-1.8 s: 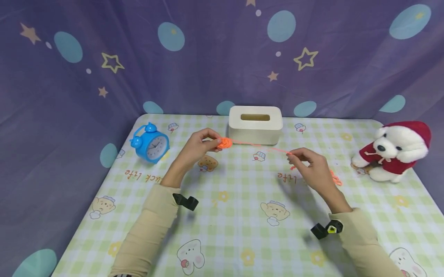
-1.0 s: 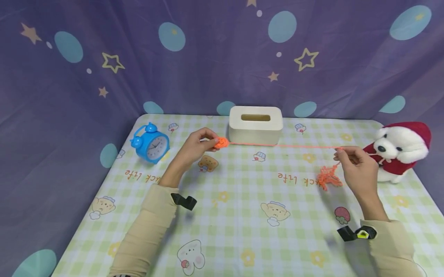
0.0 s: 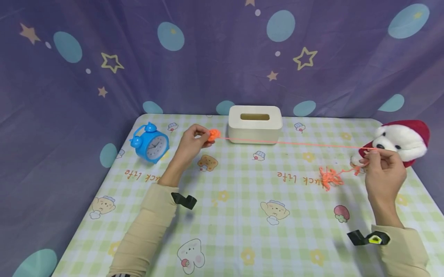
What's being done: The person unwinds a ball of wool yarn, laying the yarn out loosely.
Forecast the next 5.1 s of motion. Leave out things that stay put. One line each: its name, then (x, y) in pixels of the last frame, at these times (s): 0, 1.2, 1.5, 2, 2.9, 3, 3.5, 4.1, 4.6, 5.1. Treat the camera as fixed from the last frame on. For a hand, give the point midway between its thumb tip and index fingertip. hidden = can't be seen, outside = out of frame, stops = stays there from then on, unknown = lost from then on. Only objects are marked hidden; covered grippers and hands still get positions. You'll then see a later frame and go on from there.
orange wool yarn ball: (214, 135) (225, 142) (227, 144) (231, 147) (231, 149) (231, 150) (229, 147) (226, 145) stops
left hand: (204, 133) (216, 138) (218, 140) (222, 143) (225, 145) (225, 146) (223, 141) (218, 140) stops
right hand: (367, 148) (327, 166) (320, 168) (285, 153) (255, 148) (260, 146) (264, 150) (299, 145) (322, 140) (354, 136)

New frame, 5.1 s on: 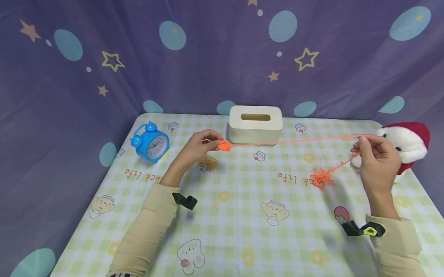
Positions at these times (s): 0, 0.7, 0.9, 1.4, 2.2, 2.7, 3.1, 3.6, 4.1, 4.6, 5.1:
orange wool yarn ball: (224, 145) (221, 144) (222, 143) (225, 142) (231, 145) (231, 145) (226, 140) (224, 140) (223, 141) (220, 141) (214, 138)
left hand: (216, 141) (213, 140) (213, 139) (217, 138) (223, 142) (223, 141) (217, 137) (216, 136) (215, 138) (213, 138) (206, 135)
right hand: (355, 137) (377, 143) (357, 150) (322, 169) (260, 158) (246, 167) (270, 162) (301, 149) (321, 142) (347, 138) (380, 140)

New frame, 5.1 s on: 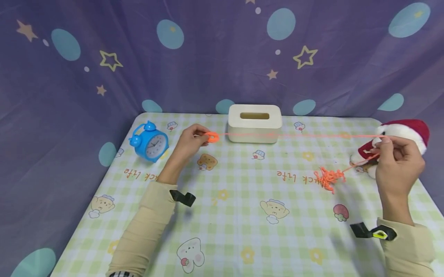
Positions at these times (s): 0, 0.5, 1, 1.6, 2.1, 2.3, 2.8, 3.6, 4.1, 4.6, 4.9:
orange wool yarn ball: (212, 137) (212, 136) (218, 136) (221, 137) (227, 142) (228, 142) (229, 145) (228, 149) (227, 155) (230, 152) (226, 144)
left hand: (205, 134) (204, 131) (212, 134) (215, 135) (220, 140) (222, 140) (223, 141) (224, 143) (228, 149) (225, 149) (221, 142)
right hand: (378, 138) (353, 155) (331, 169) (304, 158) (248, 150) (235, 154) (253, 144) (265, 142) (264, 142) (266, 143) (275, 143)

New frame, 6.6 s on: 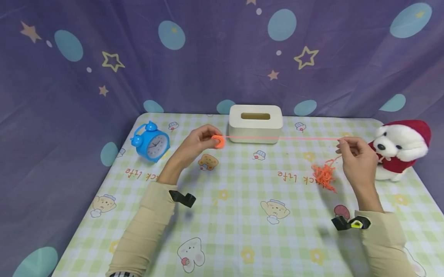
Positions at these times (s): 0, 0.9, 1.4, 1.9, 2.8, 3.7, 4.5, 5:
orange wool yarn ball: (219, 142) (217, 140) (211, 134) (215, 133) (224, 139) (233, 147) (227, 145) (226, 146)
left hand: (216, 139) (212, 134) (206, 127) (209, 129) (219, 136) (228, 144) (223, 142) (223, 142)
right hand: (336, 140) (354, 146) (358, 151) (344, 161) (303, 143) (233, 155) (255, 143) (272, 136)

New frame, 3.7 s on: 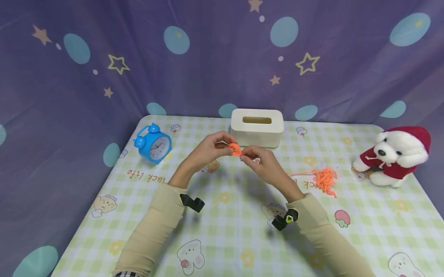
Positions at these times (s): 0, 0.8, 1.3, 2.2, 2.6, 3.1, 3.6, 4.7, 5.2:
orange wool yarn ball: (235, 149) (229, 148) (228, 149) (227, 147) (227, 148) (225, 147) (225, 147) (226, 146) (229, 147)
left hand: (230, 147) (225, 144) (225, 145) (224, 144) (223, 145) (220, 144) (220, 145) (222, 144) (223, 146)
right hand: (234, 157) (257, 146) (273, 139) (302, 138) (315, 139) (329, 139) (350, 141) (329, 166) (310, 155)

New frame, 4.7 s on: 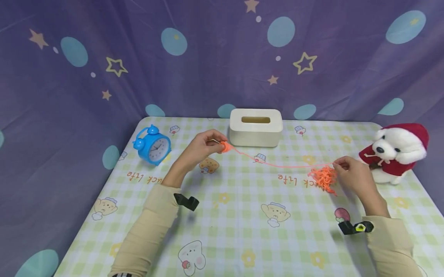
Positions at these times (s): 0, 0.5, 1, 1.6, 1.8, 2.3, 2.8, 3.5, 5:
right hand: (328, 164) (309, 153) (259, 151) (243, 156) (251, 151) (275, 146) (294, 142) (319, 140) (353, 137)

